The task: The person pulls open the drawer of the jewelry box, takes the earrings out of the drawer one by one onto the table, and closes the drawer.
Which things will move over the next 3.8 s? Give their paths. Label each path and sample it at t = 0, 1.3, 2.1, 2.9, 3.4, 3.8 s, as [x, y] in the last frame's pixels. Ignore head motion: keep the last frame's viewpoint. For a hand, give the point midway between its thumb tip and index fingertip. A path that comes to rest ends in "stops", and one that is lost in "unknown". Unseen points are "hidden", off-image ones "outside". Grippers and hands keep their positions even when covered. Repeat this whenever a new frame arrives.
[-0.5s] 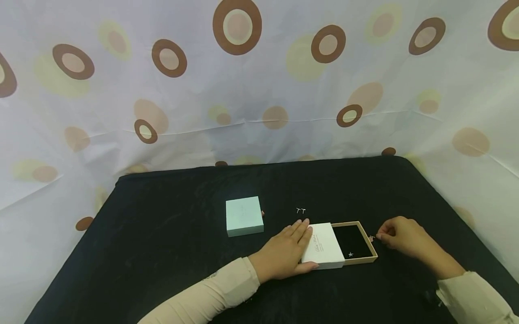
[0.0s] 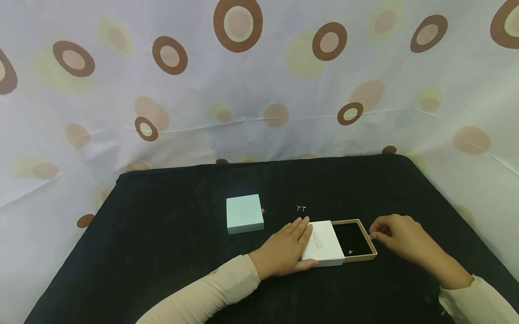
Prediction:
right hand: [371, 233] [356, 249] [356, 248] [355, 248] [355, 246] [356, 243]

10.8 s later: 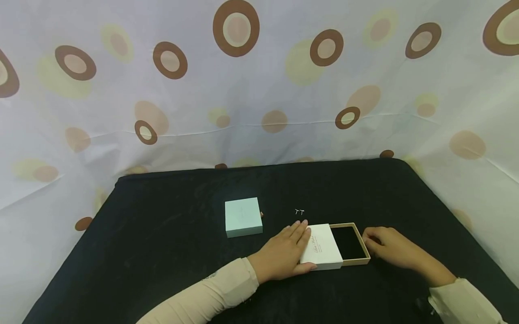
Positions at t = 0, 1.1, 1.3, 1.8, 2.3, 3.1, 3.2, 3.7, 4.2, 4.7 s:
tan jewelry box drawer with black lining: [349, 244] [346, 244] [346, 244] [345, 244] [345, 244] [342, 244] [342, 245] [340, 244] [337, 244] [336, 245]
right hand: [364, 239] [360, 239] [359, 240] [358, 240] [356, 240] [350, 241] [349, 241] [346, 242] [342, 242] [339, 243]

